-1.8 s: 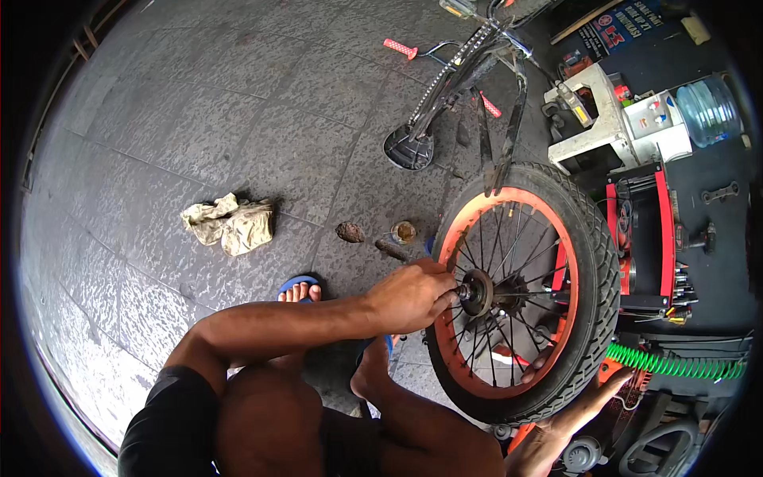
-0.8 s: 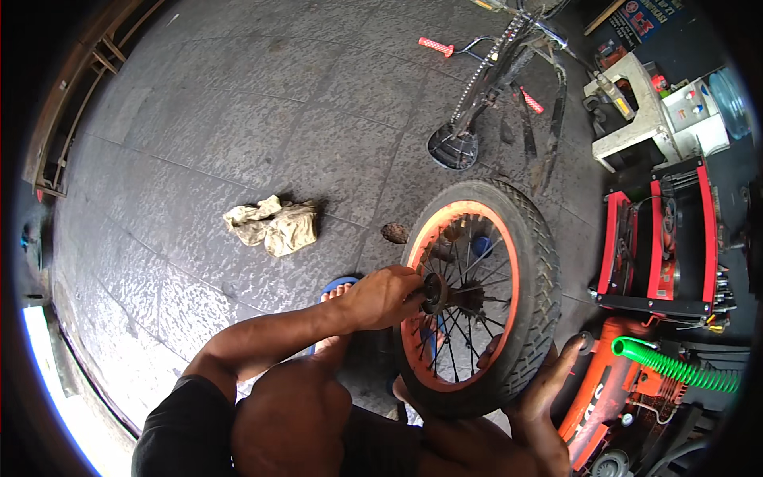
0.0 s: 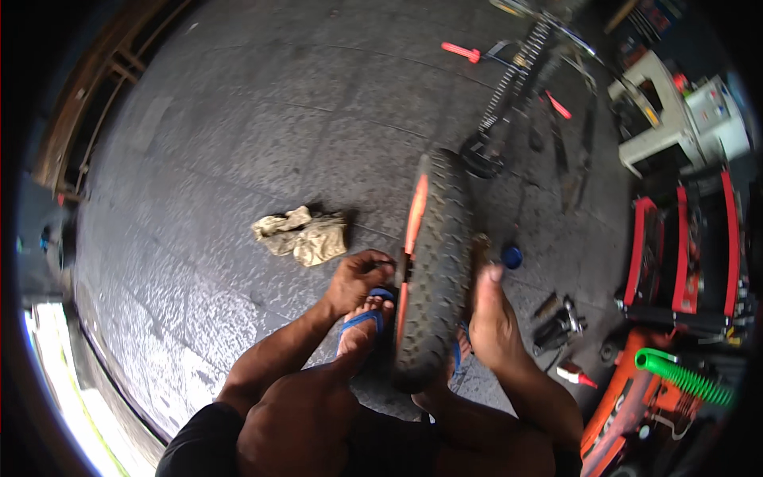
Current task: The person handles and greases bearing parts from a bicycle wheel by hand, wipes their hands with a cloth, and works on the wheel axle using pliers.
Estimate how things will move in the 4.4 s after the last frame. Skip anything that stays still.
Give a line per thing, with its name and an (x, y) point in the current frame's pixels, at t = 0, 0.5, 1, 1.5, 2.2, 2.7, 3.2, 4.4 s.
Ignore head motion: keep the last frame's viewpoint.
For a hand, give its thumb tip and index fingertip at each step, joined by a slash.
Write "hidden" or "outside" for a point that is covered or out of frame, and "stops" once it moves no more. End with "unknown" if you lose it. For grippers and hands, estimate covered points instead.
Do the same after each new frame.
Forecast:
bicycle wheel with orange rim: (433, 272) (398, 273) (420, 281) (445, 284) (438, 285) (434, 284) stops
left hand: (390, 270)/(391, 263) (375, 273)/(379, 270) (381, 275)/(385, 272) (399, 279)/(398, 287) (397, 283)/(392, 293) (393, 289)/(393, 282) (385, 288)/(387, 277) (385, 287)/(386, 276)
right hand: (495, 267)/(458, 248) (470, 289)/(472, 281) (469, 296)/(473, 287) (480, 298)/(484, 277) (478, 298)/(479, 284) (481, 290)/(473, 292) (480, 288)/(474, 297) (478, 301)/(480, 283)

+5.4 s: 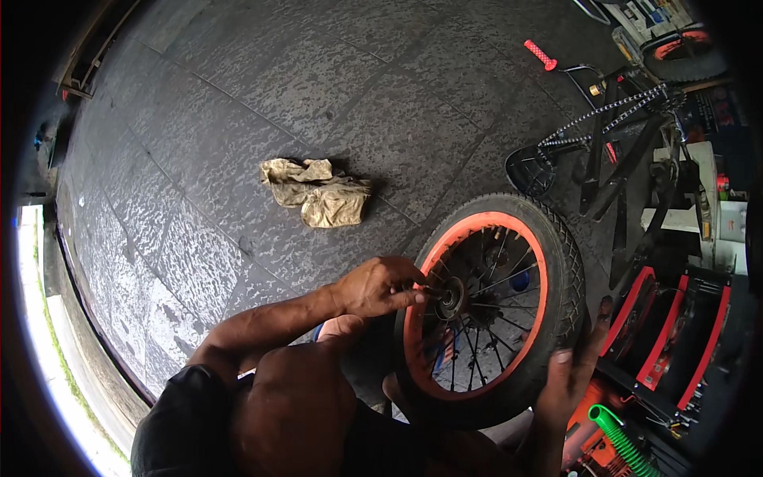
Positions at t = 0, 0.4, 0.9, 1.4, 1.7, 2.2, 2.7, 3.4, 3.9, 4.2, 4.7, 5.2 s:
bicycle wheel with orange rim: (486, 310) (475, 308) (437, 235) (434, 231) (425, 203) (417, 213) stops
left hand: (423, 298)/(423, 285) (387, 252)/(387, 262) (330, 207)/(332, 209) (326, 190)/(323, 189) (326, 136)/(311, 132) (328, 157)/(311, 147) (329, 162)/(314, 152) (303, 173)/(299, 160) (401, 267)/(419, 243) (440, 293)/(468, 276) (441, 349)/(456, 332) (480, 346)/(477, 338)
right hand: (570, 347)/(607, 305) (524, 337)/(597, 282) (524, 283)/(567, 240) (532, 273)/(520, 257) (511, 261)/(514, 254) (478, 275)/(501, 270) (469, 281)/(497, 270) (516, 302)/(502, 282) (496, 361)/(504, 354) (473, 388)/(481, 387) (473, 374)/(481, 375) (476, 374)/(478, 373)

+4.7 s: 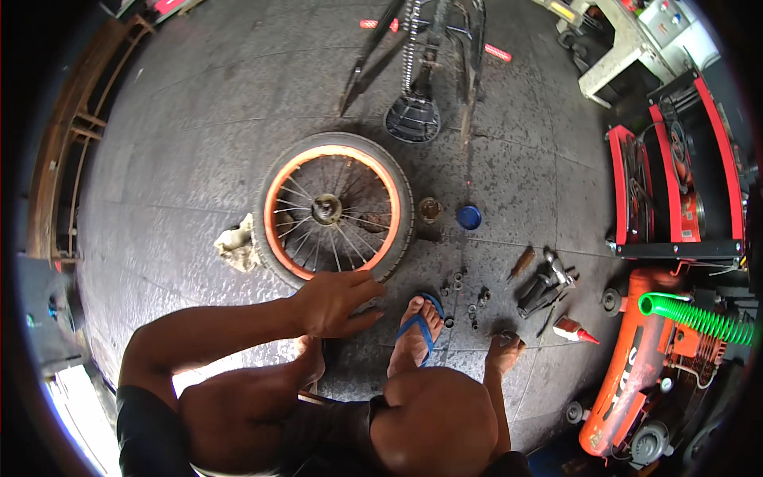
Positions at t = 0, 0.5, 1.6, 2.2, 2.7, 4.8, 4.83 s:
small metal ball bearing ring: hidden hidden (456, 285) (409, 251) (408, 238) (439, 211) (439, 211)
left hand: (376, 316)/(380, 294) (452, 300)/(448, 295) (455, 284)/(456, 288) (405, 250)/(408, 255) (404, 236)/(407, 242) (438, 213)/(439, 213) (438, 213)/(439, 213)
right hand: (498, 334)/(508, 331) (498, 332)/(503, 331) (453, 318)/(466, 281) (437, 233)/(443, 211) (433, 229)/(436, 218) (443, 208)/(442, 198) (443, 208)/(443, 199)

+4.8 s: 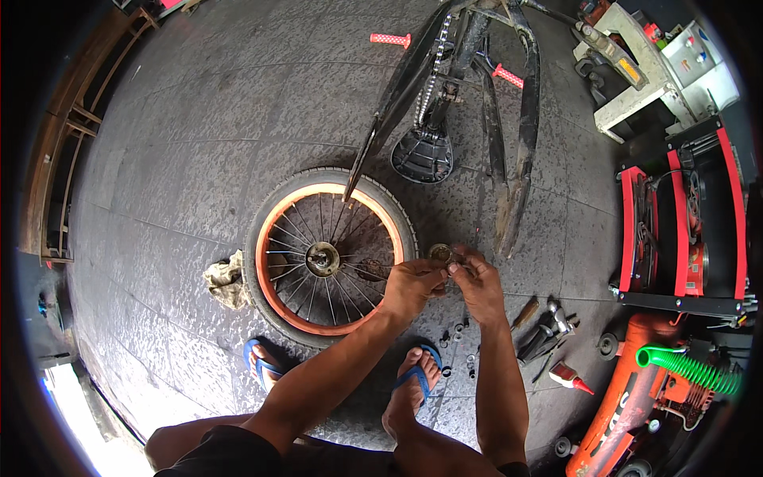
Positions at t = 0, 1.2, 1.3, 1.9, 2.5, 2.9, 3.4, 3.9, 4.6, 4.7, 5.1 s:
small metal ball bearing ring: (448, 266) hidden hidden (452, 278) (459, 276) (456, 274) (456, 277) stops
left hand: (447, 270)/(447, 267) (443, 292)/(454, 264) (442, 293)/(453, 264) (450, 289)/(451, 265) (453, 291)/(457, 265) (451, 291)/(456, 263) (451, 294)/(460, 270) (451, 295)/(458, 273) (448, 292)/(458, 268) stops
right hand: (453, 264)/(453, 251) (452, 278)/(447, 265) (450, 278)/(446, 265) (470, 276)/(480, 258) (474, 275)/(470, 260) (456, 276)/(459, 261) (457, 283)/(449, 266) (458, 284)/(457, 266) (467, 278)/(466, 271) (474, 278)/(471, 270) (472, 297)/(466, 277)

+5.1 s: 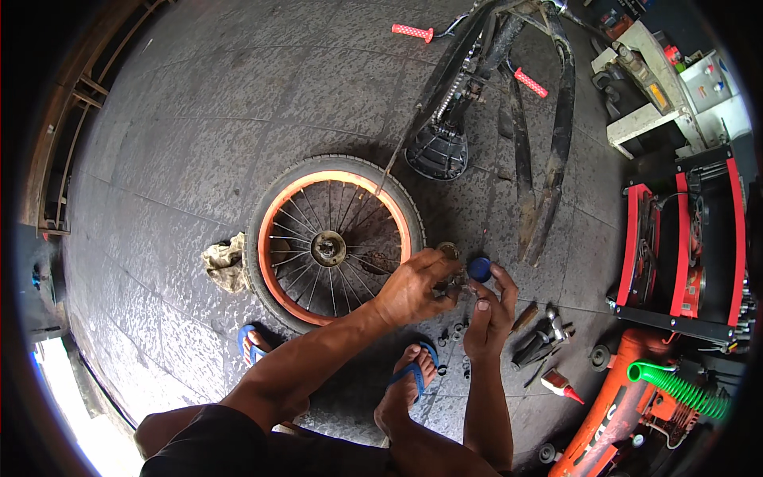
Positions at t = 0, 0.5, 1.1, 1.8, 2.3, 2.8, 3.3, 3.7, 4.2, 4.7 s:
small metal ball bearing ring: (460, 280) (461, 277) (463, 273) (468, 276) (467, 281) (467, 282) (469, 287) (473, 290) (469, 296) (463, 292)
left hand: (450, 290)/(460, 267) (451, 297)/(467, 271) (462, 283)/(462, 269) (463, 286)/(466, 276) (462, 292)/(467, 282) (465, 301)/(467, 282) (460, 301)/(465, 273) (458, 304)/(470, 276) (457, 282)/(458, 300) (459, 287)/(454, 296)
right hand: (480, 299)/(474, 279) (462, 284)/(458, 269) (502, 305)/(487, 279) (499, 310)/(480, 269) (497, 316)/(475, 275) (502, 318)/(485, 283) (468, 301)/(475, 287) (476, 299)/(480, 288) (475, 306)/(484, 293) (476, 321)/(486, 295)

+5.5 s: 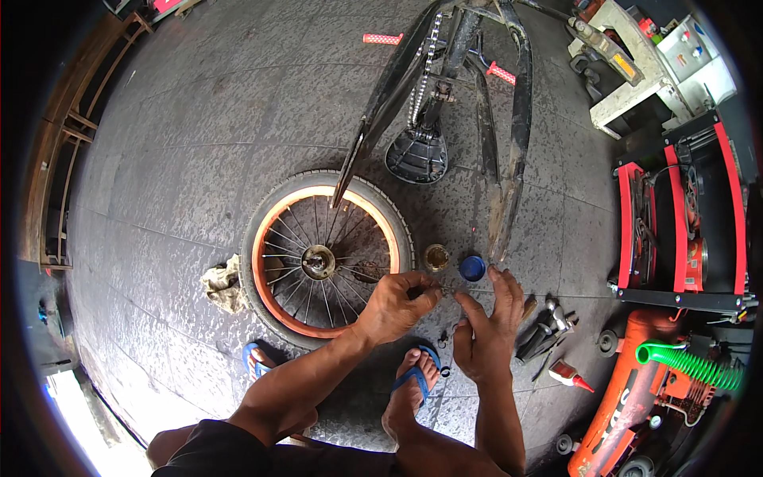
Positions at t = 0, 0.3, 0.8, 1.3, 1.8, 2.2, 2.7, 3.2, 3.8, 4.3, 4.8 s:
small metal ball bearing ring: (442, 292) (441, 295) (449, 291) (449, 297) (444, 296) (444, 295) (440, 305) (436, 311) (436, 316) (427, 308) (411, 289)
left hand: (436, 295)/(436, 289) (438, 305)/(439, 292) (442, 292)/(442, 289) (442, 291)/(444, 296) (437, 293)/(435, 292) (432, 292)/(437, 292) (431, 293)/(444, 299) (428, 301)/(436, 309) (430, 308)/(436, 317) (420, 303)/(433, 304) (403, 285)/(414, 287)
right hand: (466, 325)/(463, 293) (466, 317)/(460, 299) (452, 316)/(459, 290) (451, 308)/(462, 293) (445, 309)/(459, 293) (444, 311)/(458, 294) (444, 317)/(453, 295) (444, 324)/(445, 300) (438, 330)/(443, 308) (448, 317)/(456, 292) (424, 275)/(435, 261)

